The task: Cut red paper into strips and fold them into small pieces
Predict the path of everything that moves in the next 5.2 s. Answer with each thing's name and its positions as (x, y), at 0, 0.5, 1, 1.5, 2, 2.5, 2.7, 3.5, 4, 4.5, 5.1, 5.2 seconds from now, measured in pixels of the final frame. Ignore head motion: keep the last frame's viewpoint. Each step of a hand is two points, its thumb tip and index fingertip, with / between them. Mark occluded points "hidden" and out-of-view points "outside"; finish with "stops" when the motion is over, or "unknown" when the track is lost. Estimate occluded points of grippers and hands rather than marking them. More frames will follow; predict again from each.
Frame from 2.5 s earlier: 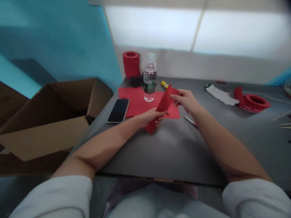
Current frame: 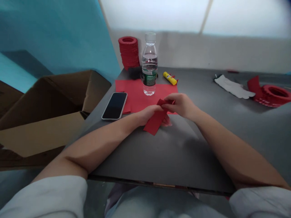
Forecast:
red paper strip: (157, 116) (162, 105) (163, 102) (165, 97) (164, 105) (164, 106) (164, 106) (163, 107) (162, 106) (161, 107) (160, 105) (160, 105)
left hand: (165, 109)/(169, 114) (165, 104)/(165, 102) (162, 103)/(159, 100) (161, 102)/(162, 95) (157, 105)/(160, 103) (158, 106)/(158, 104) (158, 106)/(157, 105) (158, 106)/(160, 104) (159, 108)/(161, 102) (159, 107)/(160, 106) (156, 104)/(157, 104) (156, 105)/(157, 104)
right hand: (164, 104)/(163, 105) (166, 100)/(165, 95) (165, 103)/(166, 101) (166, 101)/(167, 98) (171, 106)/(169, 107) (173, 107)/(169, 108) (173, 108)/(169, 108) (167, 108)/(166, 108) (166, 106)/(164, 107) (164, 106)/(164, 108) (164, 105)/(163, 102) (165, 105)/(164, 103)

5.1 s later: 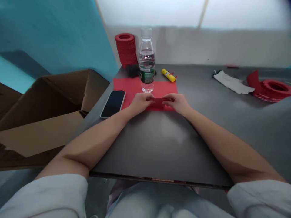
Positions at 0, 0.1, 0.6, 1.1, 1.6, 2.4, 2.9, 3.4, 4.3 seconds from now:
left hand: (154, 102)/(155, 101) (155, 102)/(155, 101) (156, 103)/(155, 102) (156, 106)/(155, 105) (156, 105)/(155, 104) (155, 105)/(155, 104) (157, 106)/(160, 101) (157, 106)/(159, 104) (159, 108)/(160, 101)
right hand: (163, 102)/(161, 100) (163, 102)/(162, 100) (163, 101)/(161, 99) (164, 102)/(160, 100) (164, 101)/(160, 98) (167, 102)/(161, 99) (165, 103)/(164, 102) (165, 103)/(165, 103) (161, 104)/(161, 107)

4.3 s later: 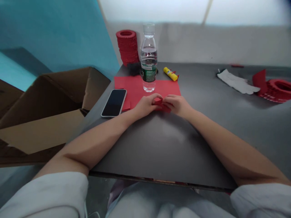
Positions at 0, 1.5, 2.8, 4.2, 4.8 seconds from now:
left hand: (161, 107)/(162, 100) (162, 108)/(166, 99) (161, 106)/(170, 101) (159, 99)/(163, 94) (156, 99)/(164, 95)
right hand: (163, 103)/(163, 107) (164, 103)/(160, 104) (171, 104)/(168, 106) (166, 98)/(167, 100) (167, 100)/(165, 100)

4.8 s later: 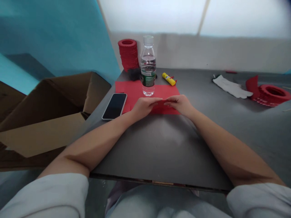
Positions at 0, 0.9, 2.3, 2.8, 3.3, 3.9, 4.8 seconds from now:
left hand: (155, 103)/(162, 99) (154, 109)/(160, 96) (156, 104)/(158, 102) (155, 104)/(156, 104) (154, 105)/(155, 104) (154, 104)/(156, 102) (153, 105)/(156, 101)

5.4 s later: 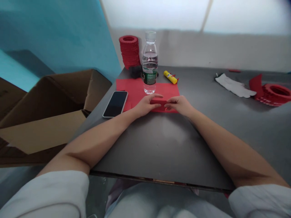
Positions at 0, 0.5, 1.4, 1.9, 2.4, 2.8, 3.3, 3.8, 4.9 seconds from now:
left hand: (161, 105)/(162, 97) (163, 105)/(158, 84) (164, 104)/(164, 97) (165, 108)/(166, 103) (164, 103)/(164, 100) (160, 96)/(160, 98) (156, 101)/(160, 87) (156, 103)/(160, 102) (157, 103)/(156, 104)
right hand: (164, 106)/(165, 106) (164, 104)/(166, 105) (165, 103)/(166, 104) (165, 105)/(166, 105) (164, 103)/(166, 104) (166, 100)/(167, 101) (168, 97)/(171, 99) (169, 98)/(167, 100) (165, 105)/(162, 101)

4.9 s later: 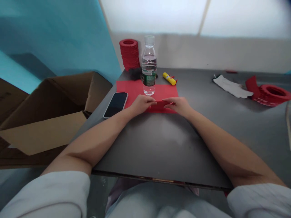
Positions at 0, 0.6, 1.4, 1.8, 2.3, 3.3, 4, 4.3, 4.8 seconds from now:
red paper strip: (160, 105) (160, 105) (159, 103) (161, 104) (161, 107) (159, 108) (167, 108) (165, 109) (167, 111)
left hand: (156, 103)/(155, 105) (156, 105)/(157, 105) (157, 102)/(157, 103) (159, 105)/(158, 106) (157, 108)/(158, 102) (151, 115)/(153, 114) (163, 117)/(168, 110) (164, 122)/(166, 108) (165, 123)/(167, 112)
right hand: (164, 106)/(161, 101) (165, 104)/(166, 105) (163, 103)/(164, 104) (166, 101)/(166, 101) (164, 104)/(165, 105) (166, 108)/(165, 106) (166, 109)/(166, 107) (167, 109)/(166, 109) (172, 114)/(167, 114)

